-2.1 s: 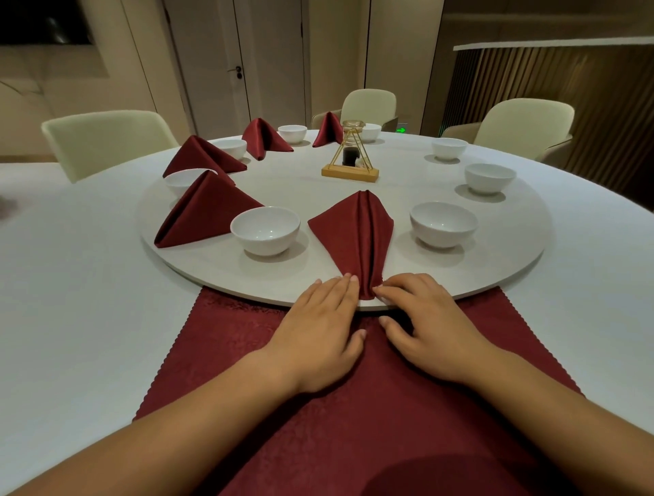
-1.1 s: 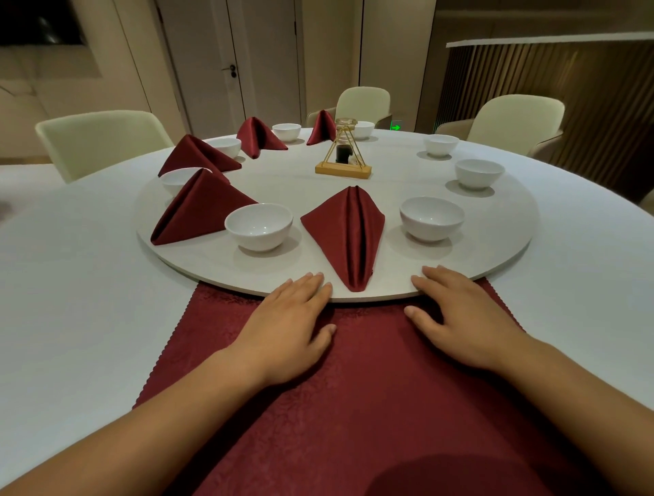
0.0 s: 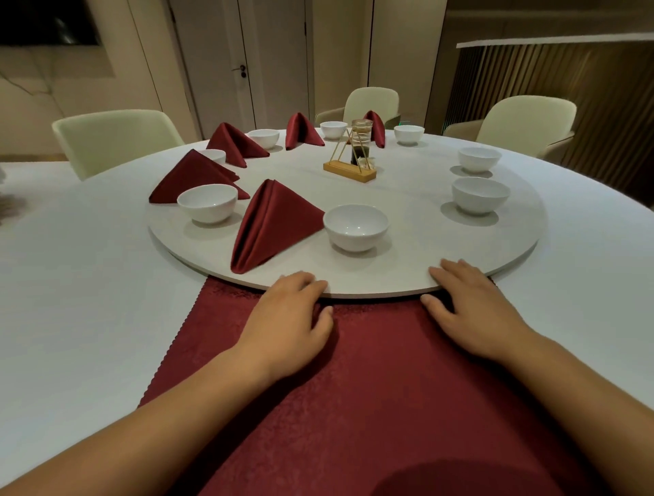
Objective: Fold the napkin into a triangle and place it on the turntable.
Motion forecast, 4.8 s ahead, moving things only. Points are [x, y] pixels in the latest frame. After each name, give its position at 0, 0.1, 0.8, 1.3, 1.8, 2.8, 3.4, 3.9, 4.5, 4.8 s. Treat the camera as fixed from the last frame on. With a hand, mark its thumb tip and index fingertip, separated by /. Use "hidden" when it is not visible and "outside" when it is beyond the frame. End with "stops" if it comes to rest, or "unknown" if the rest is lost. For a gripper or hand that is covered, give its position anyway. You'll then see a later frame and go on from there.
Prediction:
red cloth napkin: [366, 399] [366, 399] [366, 399] [366, 399] [366, 399] [370, 416] [382, 441] [350, 442] [344, 428] [354, 419]
left hand: [331, 306]/[327, 281] [352, 314]/[351, 278] [322, 295]/[310, 267] [304, 297]/[296, 267] [339, 372]/[336, 351] outside/[390, 488] [348, 494]/outside [299, 428]/[276, 442] [267, 409]/[258, 365] [312, 439]/[319, 369]
right hand: [423, 294]/[430, 265] [408, 303]/[416, 265] [414, 301]/[408, 266] [399, 304]/[394, 268] [402, 368]/[394, 346] outside outside/[473, 485] outside/[389, 487] [368, 362]/[386, 364] [349, 332]/[366, 331]

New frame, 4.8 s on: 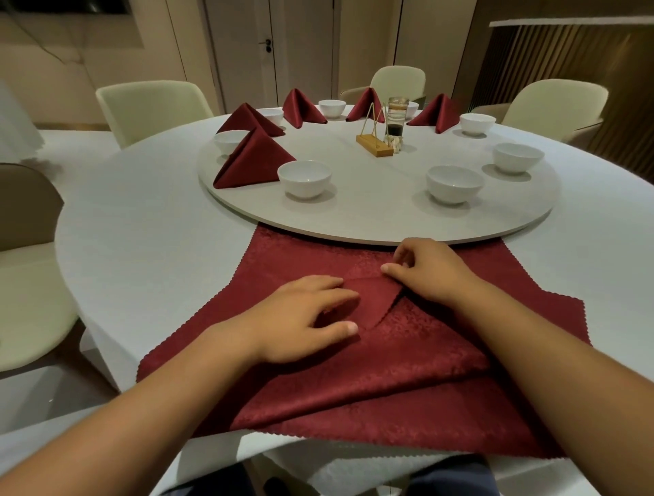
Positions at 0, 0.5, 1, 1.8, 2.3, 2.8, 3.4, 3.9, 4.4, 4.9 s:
red cloth napkin: [378, 343] [356, 333] [356, 325] [355, 313] [375, 303] [392, 310] [387, 318] [374, 321] [380, 321] [389, 321]
left hand: [357, 327]/[359, 288] [342, 304]/[326, 249] [342, 323]/[348, 288] [342, 290]/[330, 259] [364, 357]/[352, 333] [366, 352]/[380, 317] [376, 369]/[365, 312] [371, 365]/[366, 311] [382, 344]/[382, 299] [392, 348]/[382, 297]
right hand: [381, 266]/[395, 268] [373, 299]/[365, 278] [366, 310]/[369, 282] [379, 311]/[373, 293] [432, 336]/[420, 315] [481, 371]/[468, 360] [423, 358]/[417, 314] [393, 366]/[385, 310] [393, 363]/[389, 311] [536, 347]/[529, 309]

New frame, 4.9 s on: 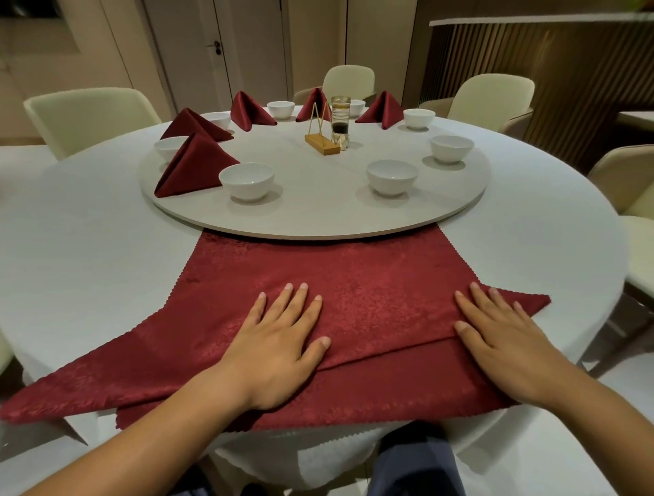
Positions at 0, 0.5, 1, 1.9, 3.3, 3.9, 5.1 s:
red cloth napkin: [337, 312] [375, 304] [385, 301] [370, 311] [289, 326] [291, 332] [336, 323]
left hand: [327, 336]/[321, 289] [381, 319]/[380, 281] [391, 331]/[387, 289] [403, 342]/[389, 291] [244, 372]/[252, 316] [260, 359]/[270, 344] [345, 372]/[348, 366]
right hand: [460, 319]/[456, 286] [460, 317]/[455, 285] [522, 306]/[515, 293] [415, 364]/[397, 320] [349, 362]/[354, 353] [344, 366]/[346, 356] [467, 378]/[456, 372]

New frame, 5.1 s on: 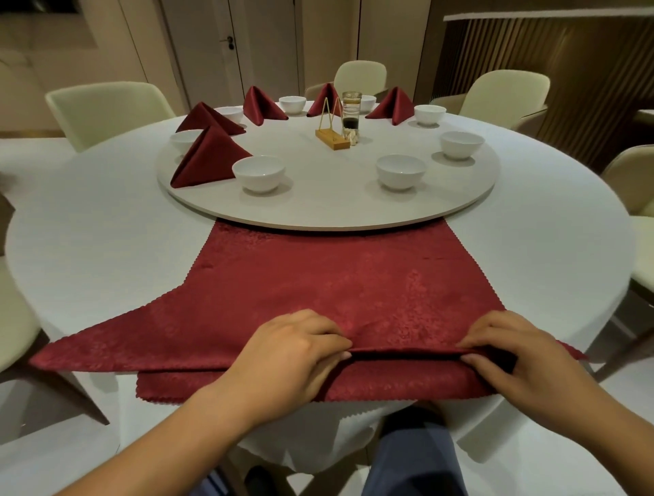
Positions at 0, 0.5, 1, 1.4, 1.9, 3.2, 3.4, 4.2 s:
red cloth napkin: [342, 307] [339, 310] [331, 315] [314, 300] [307, 295] [295, 295] [304, 296] [306, 309]
left hand: [350, 352]/[353, 348] [323, 363]/[320, 377] [324, 335]/[309, 318] [319, 346]/[326, 307] [316, 363]/[331, 313] [322, 352]/[326, 302] [318, 356]/[326, 303] [316, 393]/[331, 358]
right hand: [466, 362]/[456, 357] [479, 289]/[491, 293] [372, 252]/[373, 249] [333, 232]/[344, 227] [331, 245]/[344, 236] [321, 322]/[319, 292] [340, 338]/[344, 294] [362, 357]/[357, 350]

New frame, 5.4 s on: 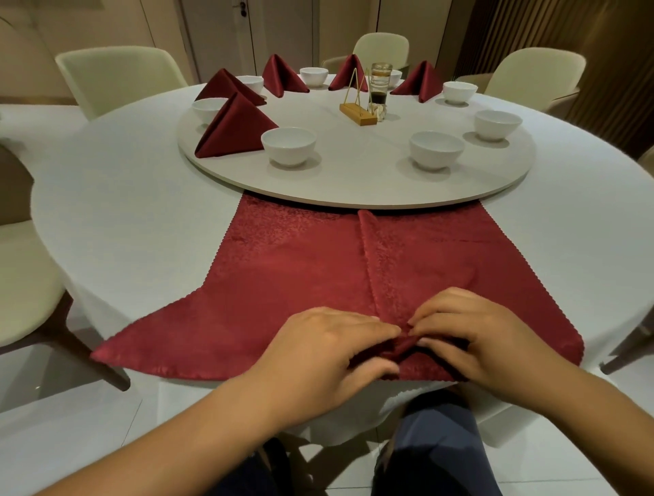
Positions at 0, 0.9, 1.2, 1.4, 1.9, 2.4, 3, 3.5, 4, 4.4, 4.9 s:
red cloth napkin: [353, 291] [364, 299] [361, 303] [355, 306] [385, 293] [389, 284] [394, 290] [393, 288] [391, 291] [389, 294] [400, 299]
left hand: [395, 363]/[398, 332] [377, 378]/[372, 356] [297, 326]/[307, 328] [274, 289]/[278, 293] [337, 252]/[344, 255] [350, 217]/[318, 208] [339, 299]/[339, 270] [330, 298]/[340, 273] [330, 297]/[343, 280] [350, 291]/[359, 246] [411, 325]/[398, 271]
right hand: [417, 343]/[407, 336] [396, 363]/[411, 373] [411, 364]/[430, 380] [439, 348]/[459, 364] [448, 327]/[467, 339] [450, 332]/[438, 325] [450, 319]/[441, 316] [442, 311]/[440, 313] [439, 317]/[435, 317] [436, 328]/[434, 332] [434, 322]/[416, 314]

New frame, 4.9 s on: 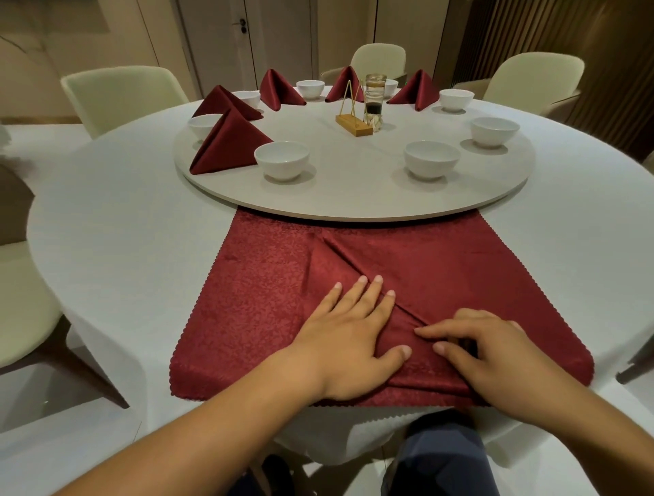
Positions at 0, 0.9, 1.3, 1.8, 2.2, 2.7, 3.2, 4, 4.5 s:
red cloth napkin: [393, 317] [395, 315] [394, 319] [406, 322] [401, 316] [411, 322] [421, 342] [374, 293] [367, 278]
left hand: [405, 345]/[392, 287] [409, 344]/[394, 292] [382, 369]/[383, 306] [390, 379]/[415, 347] [432, 380]/[426, 372] [437, 362]/[441, 347] [382, 330]/[392, 345] [304, 262]/[310, 262] [316, 256]/[320, 254]
right hand: [429, 341]/[410, 333] [423, 347]/[413, 334] [427, 374]/[412, 334] [463, 412]/[449, 378] [469, 408]/[452, 379] [456, 367]/[441, 356] [470, 353]/[471, 364] [426, 257]/[418, 251] [409, 251]/[405, 248]

